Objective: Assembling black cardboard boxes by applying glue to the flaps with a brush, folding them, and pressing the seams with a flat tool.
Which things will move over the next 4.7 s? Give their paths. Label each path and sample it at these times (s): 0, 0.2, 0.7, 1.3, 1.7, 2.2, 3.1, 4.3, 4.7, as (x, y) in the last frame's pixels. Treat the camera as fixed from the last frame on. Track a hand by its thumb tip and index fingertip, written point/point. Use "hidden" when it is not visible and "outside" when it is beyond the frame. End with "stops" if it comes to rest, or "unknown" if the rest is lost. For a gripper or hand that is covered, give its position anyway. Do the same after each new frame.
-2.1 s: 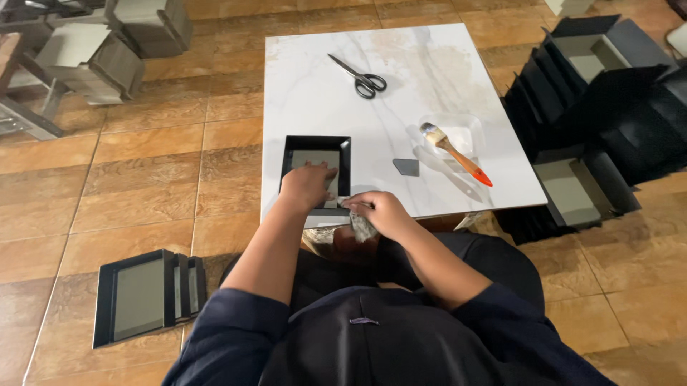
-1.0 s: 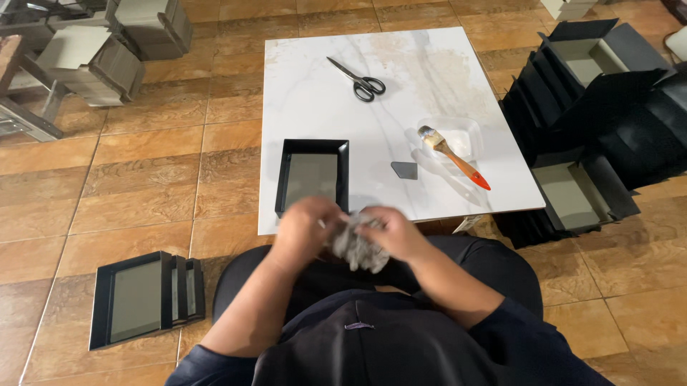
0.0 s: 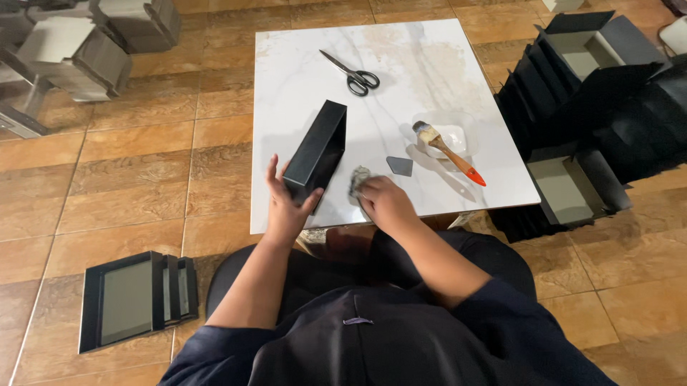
crumpled gray rag: (359, 183) (321, 195) (344, 153) (345, 156) (328, 184) (313, 191) (345, 151) (333, 171) (317, 215)
left hand: (324, 192)/(273, 157) (321, 195)/(282, 170) (322, 197)/(287, 165) (323, 196)/(292, 163) (318, 198)/(287, 168) (317, 197)/(291, 167) (318, 194)/(288, 168) (319, 195)/(289, 164) (322, 198)/(292, 160)
right hand: (359, 196)/(358, 197) (328, 214)/(330, 218) (343, 166)/(343, 161) (348, 167)/(346, 163) (334, 203)/(337, 203) (323, 215)/(326, 220) (347, 171)/(354, 166) (337, 188)/(341, 182) (319, 216)/(323, 216)

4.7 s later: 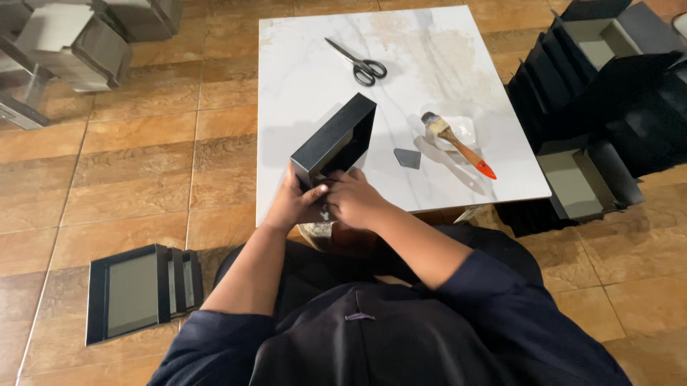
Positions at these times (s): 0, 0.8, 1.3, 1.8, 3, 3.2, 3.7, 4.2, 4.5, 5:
crumpled gray rag: (324, 206) (323, 188) (323, 177) (334, 169) (359, 147) (368, 192) (325, 178) (365, 184) (373, 188) (357, 148)
right hand: (327, 207)/(331, 207) (322, 202)/(327, 205) (323, 206)/(330, 207) (335, 190)/(337, 193) (351, 170)/(353, 171) (328, 211)/(333, 211) (333, 202)/(337, 205) (324, 207)/(329, 210) (332, 219)/(333, 218) (353, 169)/(364, 167)

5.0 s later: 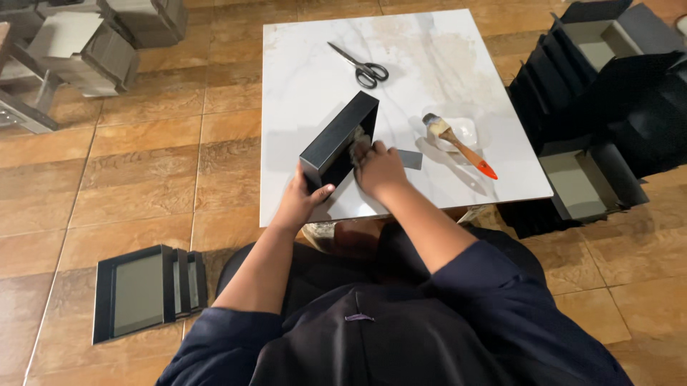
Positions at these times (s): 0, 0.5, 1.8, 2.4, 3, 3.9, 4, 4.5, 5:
crumpled gray rag: (361, 148) (365, 152) (400, 144) stops
flat gray scraper: (411, 160) (411, 160) (391, 202) hidden hidden hidden hidden hidden hidden
right hand: (356, 169)/(367, 167) (366, 168)/(365, 157) (398, 211)/(399, 204) (356, 159)/(362, 154) (339, 186)/(343, 185) (346, 160)/(356, 158) (341, 175)/(349, 170) (345, 177)/(347, 179) (346, 169)/(351, 167)

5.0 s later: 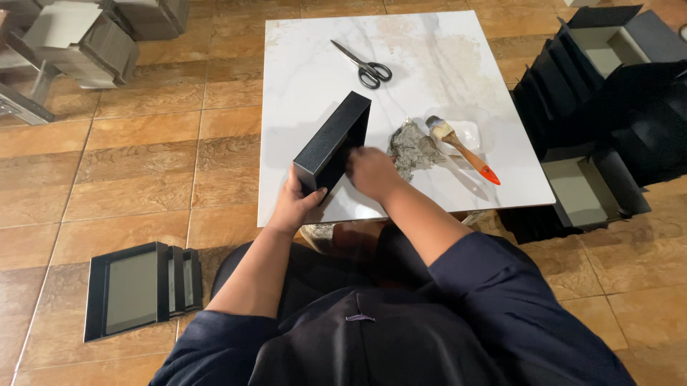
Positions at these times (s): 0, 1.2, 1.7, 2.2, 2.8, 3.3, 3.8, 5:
flat gray scraper: hidden hidden hidden (371, 152) (338, 196) (337, 200) hidden hidden
left hand: (327, 196)/(310, 159) (327, 196)/(308, 158) (328, 195)/(307, 162) (332, 194)/(304, 162) (330, 195)/(306, 162) (330, 196)/(308, 164) (333, 195)/(309, 158) (310, 163)/(323, 147)
right hand: (348, 170)/(353, 168) (349, 155)/(357, 153) (358, 135)/(361, 138) (372, 163)/(374, 160) (329, 229)/(345, 207) (337, 219)/(341, 210) (351, 170)/(354, 167) (336, 182)/(337, 187)

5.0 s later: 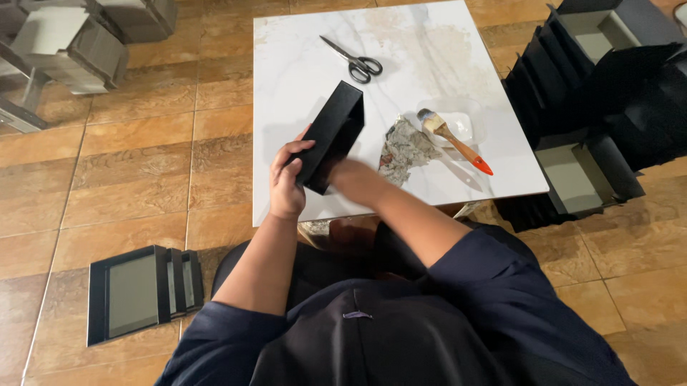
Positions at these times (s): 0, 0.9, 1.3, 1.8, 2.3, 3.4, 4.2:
shallow black cardboard box: (328, 137) (316, 151) (313, 155) (317, 154) (314, 155) (319, 148) (321, 147)
left hand: (300, 161)/(312, 144) (280, 187)/(292, 170) (279, 191)/(291, 176) (279, 194)/(291, 178) (278, 195)/(289, 177) (284, 183)/(295, 166) (283, 182)/(294, 166)
right hand: (329, 179)/(330, 183) (319, 196)/(330, 199) (326, 198)/(334, 201) (313, 199)/(320, 201) (323, 202)/(330, 201) (333, 170)/(341, 176) (337, 171)/(339, 178)

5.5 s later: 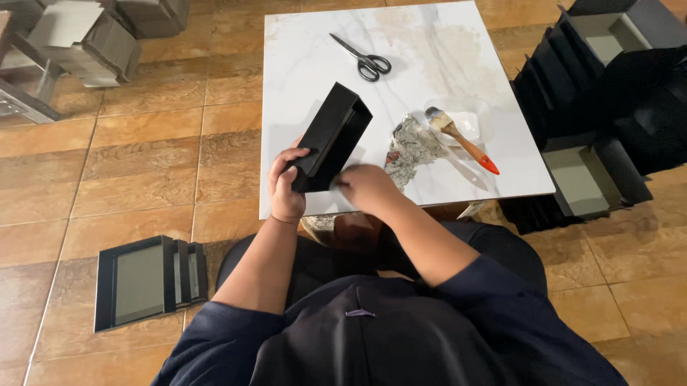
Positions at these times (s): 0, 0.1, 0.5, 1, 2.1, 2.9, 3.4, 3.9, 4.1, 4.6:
shallow black cardboard box: (331, 138) (335, 135) (347, 130) (345, 129) stops
left hand: (294, 169)/(304, 156) (296, 162)/(308, 148) (321, 138)/(334, 124) stops
right hand: (340, 186)/(342, 186) (336, 183)/(343, 183) (338, 169)/(342, 165) (345, 171)/(347, 172) (344, 170)/(346, 166) (347, 167)/(350, 166) (351, 147)/(357, 141) (355, 133)/(358, 128) (361, 139)/(365, 131) (353, 142)/(359, 138)

